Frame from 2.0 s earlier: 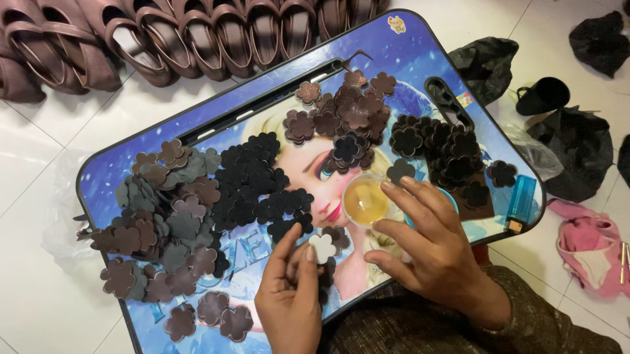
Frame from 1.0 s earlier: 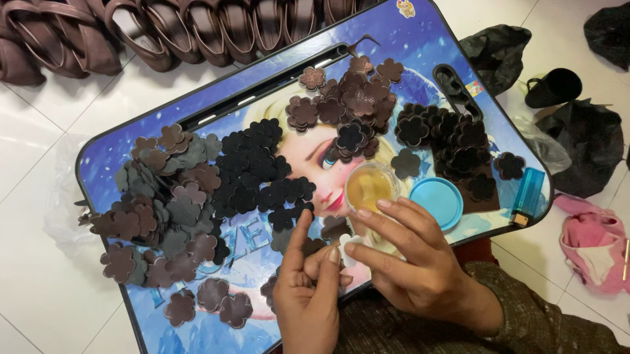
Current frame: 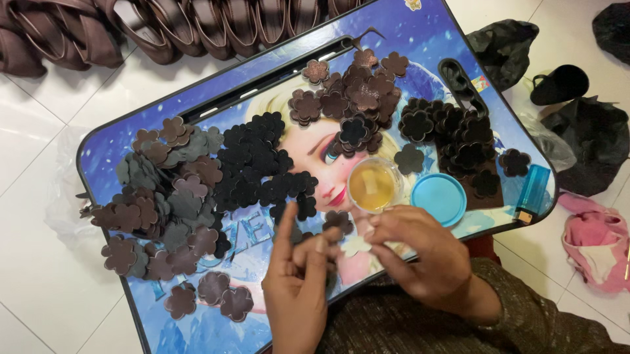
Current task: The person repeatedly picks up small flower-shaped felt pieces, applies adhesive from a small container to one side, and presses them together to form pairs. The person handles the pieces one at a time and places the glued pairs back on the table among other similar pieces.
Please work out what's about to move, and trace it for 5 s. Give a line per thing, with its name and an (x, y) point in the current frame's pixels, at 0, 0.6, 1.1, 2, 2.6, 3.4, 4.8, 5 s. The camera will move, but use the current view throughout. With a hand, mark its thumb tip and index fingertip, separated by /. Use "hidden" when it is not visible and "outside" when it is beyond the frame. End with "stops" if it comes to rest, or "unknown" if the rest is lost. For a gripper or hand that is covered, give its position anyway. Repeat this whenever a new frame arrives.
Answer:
black flower cutout with white back: (356, 246) (371, 229) (374, 234) (361, 247) stops
brown flower cutout: (338, 223) (340, 224) (336, 239) (357, 248) stops
left hand: (321, 244)/(297, 210) (335, 228)/(327, 218) (329, 249)/(316, 219) (332, 244)/(329, 209) (350, 253)/(326, 211) (353, 257)/(315, 214) (339, 255)/(302, 216) (349, 257)/(302, 215)
right hand: (369, 248)/(380, 219) (390, 234)/(425, 168) (397, 239)/(420, 159) (377, 249)/(388, 165) (376, 253)/(377, 174) (374, 255)/(383, 177) (372, 250)/(378, 174) (371, 252)/(376, 176)

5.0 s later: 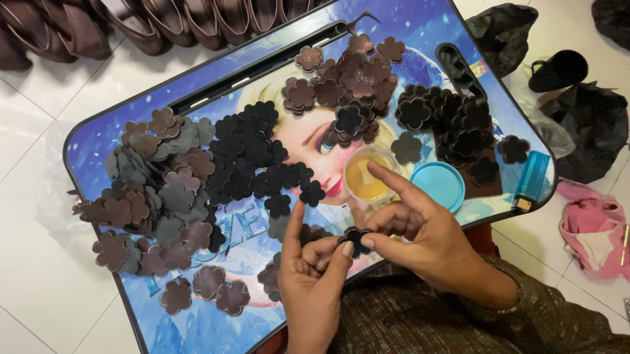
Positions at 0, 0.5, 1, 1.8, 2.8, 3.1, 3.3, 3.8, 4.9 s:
black flower cutout with white back: (355, 242) (352, 247) (349, 246) (342, 245) (339, 248) (345, 239) (348, 242) (409, 170) (423, 155)
brown flower cutout: (354, 243) (352, 249) (349, 248) (342, 248) (338, 250) (344, 242) (346, 245) (406, 173) hidden
layered black and brown flower: (348, 120) (348, 120) (349, 128) (428, 117) (413, 138) (413, 138) (413, 138) (413, 138) hidden
round blue lid: (437, 189) (437, 189) (437, 189) (437, 189) (432, 195) (409, 220) stops
left hand: (347, 249)/(299, 208) (351, 250)/(307, 208) (350, 250)/(309, 217) (343, 250)/(300, 218) (336, 255)/(294, 224) (341, 246)/(300, 213) (346, 249)/(305, 213) (293, 266)/(243, 229) (309, 272)/(296, 254)
right hand: (370, 244)/(373, 167) (373, 250)/(375, 167) (357, 133)/(353, 45) (443, 128)/(488, 6) (414, 203)/(447, 122) (398, 245)/(417, 181) (382, 258)/(404, 183) (428, 187)/(466, 117) (509, 172)/(590, 106)

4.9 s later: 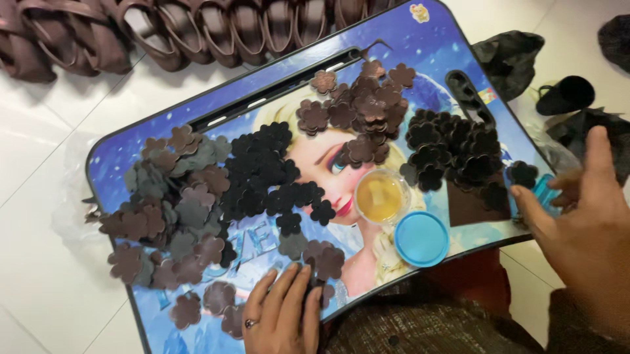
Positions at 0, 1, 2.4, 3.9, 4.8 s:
black flower cutout with white back: (322, 211) (322, 211) (322, 211) (319, 209) (341, 243)
left hand: (315, 288)/(303, 269) (335, 275)/(319, 257) (325, 247)/(311, 227) (331, 224)/(317, 208) (323, 245)/(325, 243)
right hand: (517, 194)/(597, 133) (548, 216)/(606, 198) (448, 219)/(464, 199) (386, 261)/(398, 220) (410, 275)/(395, 254)

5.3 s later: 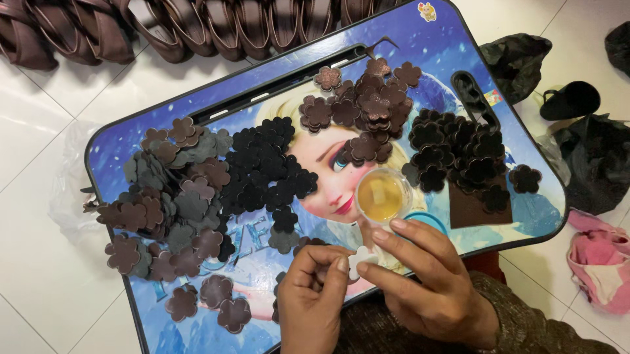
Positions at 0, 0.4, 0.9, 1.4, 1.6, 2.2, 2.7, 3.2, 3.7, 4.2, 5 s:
black flower cutout with white back: (361, 262) (360, 263) (367, 274) (373, 284) (394, 251) (378, 256) (385, 279) (379, 289) (379, 292) (374, 286) (373, 274)
brown flower cutout: hidden hidden hidden (323, 253) (323, 253) (327, 254) (365, 267) (374, 284) (377, 291) (373, 287) (372, 275)
left hand: (343, 261)/(348, 260) (344, 261)/(349, 261) (347, 262)/(352, 263) (354, 274)/(355, 272) (308, 253)/(300, 240) (322, 256)/(317, 245) (349, 267)/(347, 237) (348, 263)/(351, 229) (351, 265)/(354, 234) (372, 287)/(347, 231) (371, 288)/(322, 223)
right hand: (386, 272)/(367, 262) (388, 273)/(368, 265) (399, 263)/(400, 248) (392, 291)/(402, 252) (413, 261)/(435, 215) (399, 263)/(416, 207) (400, 275)/(397, 197) (395, 286)/(375, 196) (389, 286)/(370, 198) (386, 288)/(367, 197) (385, 277)/(385, 199)

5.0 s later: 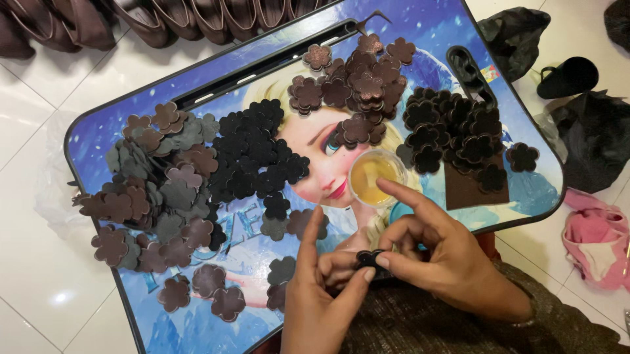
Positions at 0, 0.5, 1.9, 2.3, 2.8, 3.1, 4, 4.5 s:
black flower cutout with white back: (370, 260) (371, 258) (373, 263) (371, 269) (474, 143) hidden hidden hidden
brown flower cutout: (369, 261) (370, 259) (373, 264) (371, 270) (474, 145) hidden hidden hidden
black flower cutout with white back: (276, 206) (276, 206) (276, 206) (276, 206) (276, 206) (277, 208) (300, 220) (327, 238)
left hand: (368, 273)/(317, 211) (365, 272)/(314, 213) (366, 273)/(314, 211) (363, 271)/(315, 214) (280, 239)/(268, 220) (299, 232)/(284, 215) (289, 232)/(284, 226) (320, 246)/(296, 221)
right hand: (382, 263)/(380, 184) (382, 260)/(382, 180) (388, 275)/(393, 196) (384, 278)/(380, 203) (472, 154)/(519, 89) (415, 199)/(417, 169) (366, 220)/(371, 179) (382, 252)/(387, 206)

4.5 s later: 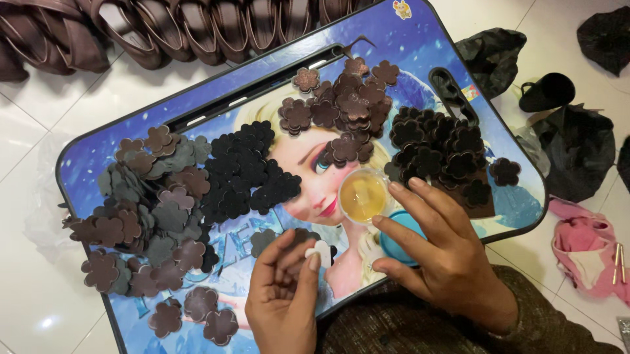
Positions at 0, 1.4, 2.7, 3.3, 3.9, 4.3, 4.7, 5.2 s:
black flower cutout with white back: (320, 254) hidden (324, 253) (352, 269) (351, 270) (352, 271) (344, 269) (357, 282)
left hand: (314, 262)/(290, 236) (236, 270)/(216, 250) (321, 262)/(305, 238) (337, 274)/(315, 236) (335, 271)/(308, 231) (334, 271)/(309, 231) (330, 270)/(304, 233) (337, 277)/(317, 237)
right hand: (375, 266)/(378, 220) (414, 244)/(412, 221) (396, 263)/(377, 252) (376, 274)/(354, 267) (379, 286)/(353, 274) (375, 281)/(352, 272) (377, 278)/(355, 267) (379, 282)/(382, 269)

